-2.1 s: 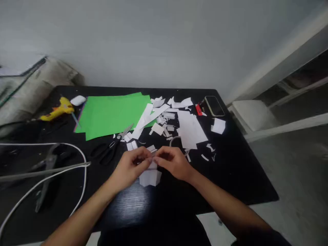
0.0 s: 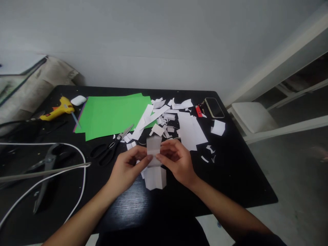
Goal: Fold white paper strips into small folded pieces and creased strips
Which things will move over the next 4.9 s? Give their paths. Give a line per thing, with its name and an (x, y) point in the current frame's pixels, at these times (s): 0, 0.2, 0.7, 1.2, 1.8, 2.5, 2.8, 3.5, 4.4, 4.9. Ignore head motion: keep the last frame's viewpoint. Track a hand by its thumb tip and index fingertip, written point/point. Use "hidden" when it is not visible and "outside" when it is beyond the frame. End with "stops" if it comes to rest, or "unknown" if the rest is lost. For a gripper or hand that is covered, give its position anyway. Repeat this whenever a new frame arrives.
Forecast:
creased white paper strip: (154, 162) (153, 165) (154, 168) (155, 166) (154, 169) (152, 151) (156, 149) (158, 147) (160, 149) (161, 148)
left hand: (151, 157)/(151, 157) (151, 157)/(152, 155) (146, 157)/(153, 159) (151, 158)/(150, 157) (150, 158)/(149, 160) (142, 157)/(149, 154) (148, 163)/(156, 160) (149, 157)/(147, 152) (153, 158)/(147, 151) (151, 156)/(147, 159)
right hand: (156, 157)/(161, 146) (154, 158)/(156, 155) (157, 156)/(157, 153) (155, 159)/(157, 154) (154, 158)/(156, 159) (165, 140)/(162, 146) (160, 148)/(163, 137) (159, 150)/(159, 146) (161, 147)/(160, 146) (166, 142)/(163, 140)

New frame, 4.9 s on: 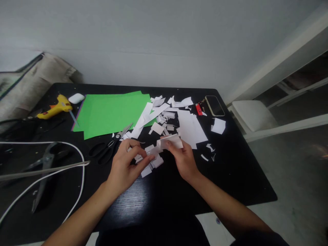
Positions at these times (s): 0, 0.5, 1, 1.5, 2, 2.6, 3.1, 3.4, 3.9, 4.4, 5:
creased white paper strip: (161, 146) (159, 150) (159, 150) (160, 149) (158, 148) (158, 147) (158, 147) (158, 146) (158, 147) (154, 147) (153, 142)
left hand: (150, 155)/(146, 157) (148, 153)/(147, 154) (149, 155)/(149, 155) (148, 155)/(148, 155) (148, 154)/(148, 152) (149, 157)/(148, 147) (149, 155)/(148, 148) (149, 154)/(148, 150) (149, 156)/(153, 151) (151, 155)/(149, 150) (149, 155)/(149, 149)
right hand: (166, 140)/(163, 139) (156, 152)/(159, 144) (156, 153)/(163, 144) (156, 154)/(162, 143) (156, 152)/(157, 150) (159, 147)/(161, 147) (157, 150)/(160, 145) (159, 147)/(163, 140) (157, 148)/(160, 142) (157, 152)/(162, 141) (157, 153)/(165, 151)

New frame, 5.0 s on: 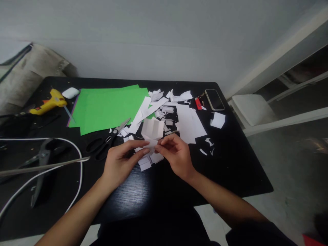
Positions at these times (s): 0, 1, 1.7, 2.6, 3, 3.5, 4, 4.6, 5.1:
creased white paper strip: (151, 137) (150, 143) (148, 148) (143, 147) (143, 150) (143, 149) (145, 146) (150, 145) (151, 137)
left hand: (147, 150)/(147, 144) (145, 150)/(144, 143) (150, 155)/(153, 146) (145, 149)/(140, 141) (150, 152)/(148, 144) (143, 151)/(147, 146) (143, 150)/(148, 143) (147, 151)/(149, 144) (150, 151)/(144, 145)
right hand: (155, 148)/(163, 146) (154, 146)/(156, 145) (157, 148)/(154, 139) (155, 147)/(155, 139) (155, 147)/(154, 139) (155, 148)/(155, 138) (160, 145)/(154, 139) (160, 145)/(157, 141) (158, 153)/(152, 154)

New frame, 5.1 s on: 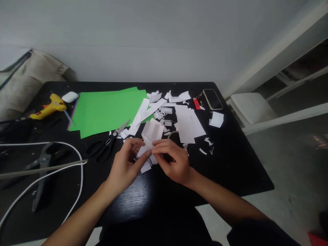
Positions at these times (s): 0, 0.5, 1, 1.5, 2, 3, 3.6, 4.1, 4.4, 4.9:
creased white paper strip: (150, 139) (152, 141) (157, 143) (158, 144) (160, 143) (151, 148) (146, 151) (147, 146) stops
left hand: (149, 152)/(144, 146) (152, 157)/(145, 147) (149, 153)/(150, 146) (148, 153)/(154, 148) (149, 152)/(152, 149) (147, 150)/(147, 146) (151, 154)/(150, 146) (145, 150)/(147, 143) (144, 150)/(146, 147) (146, 150)/(148, 147)
right hand: (157, 154)/(152, 155) (154, 148)/(155, 136) (156, 142)/(159, 138) (154, 145)/(158, 142) (156, 145)/(157, 142) (153, 151)/(154, 136) (154, 147)/(153, 144) (157, 145)/(155, 136) (156, 145)/(154, 137) (159, 145)/(153, 143)

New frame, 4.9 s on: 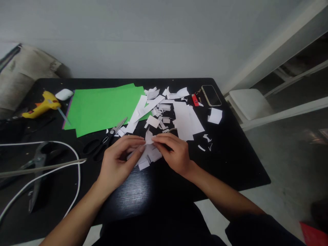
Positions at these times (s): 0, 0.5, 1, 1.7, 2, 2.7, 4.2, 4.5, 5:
creased white paper strip: (147, 143) (146, 143) (144, 154) (144, 161) (144, 160) (148, 166) (144, 165) (144, 166) (146, 164)
left hand: (144, 148)/(146, 144) (144, 148)/(146, 146) (144, 151)/(146, 147) (145, 152)/(149, 147) (145, 153)/(149, 145) (145, 150)/(143, 152) (142, 158)/(144, 159) stops
right hand: (157, 142)/(150, 141) (156, 144)/(150, 142) (156, 145)/(148, 140) (155, 147)/(147, 142) (154, 145)/(149, 141) (150, 149)/(145, 148) (147, 157)/(147, 152) (146, 159)/(146, 152) (145, 160)/(147, 153)

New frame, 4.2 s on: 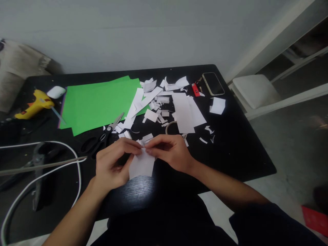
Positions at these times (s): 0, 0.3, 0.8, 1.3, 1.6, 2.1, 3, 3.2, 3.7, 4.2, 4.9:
creased white paper strip: (142, 162) (142, 163) (145, 161) (150, 174) (147, 182) (145, 169) (151, 168) (151, 167) (155, 171) (159, 174) (155, 171)
left hand: (139, 155)/(142, 156) (140, 156)/(142, 156) (139, 157)/(142, 156) (145, 154)/(144, 156) (147, 161)/(146, 163) (145, 157)/(144, 159) (148, 157)/(148, 160) (148, 159)/(149, 163) (148, 158)/(148, 162) (151, 161)/(152, 162) (150, 161)/(150, 164)
right hand: (146, 153)/(145, 148) (144, 156)/(144, 148) (143, 156)/(145, 149) (145, 162)/(146, 147) (150, 164)/(146, 152) (150, 155)/(143, 156) (152, 155)/(146, 148) (153, 156)/(146, 150) (152, 156)/(145, 152) (153, 158)/(147, 154) (152, 158)/(145, 155)

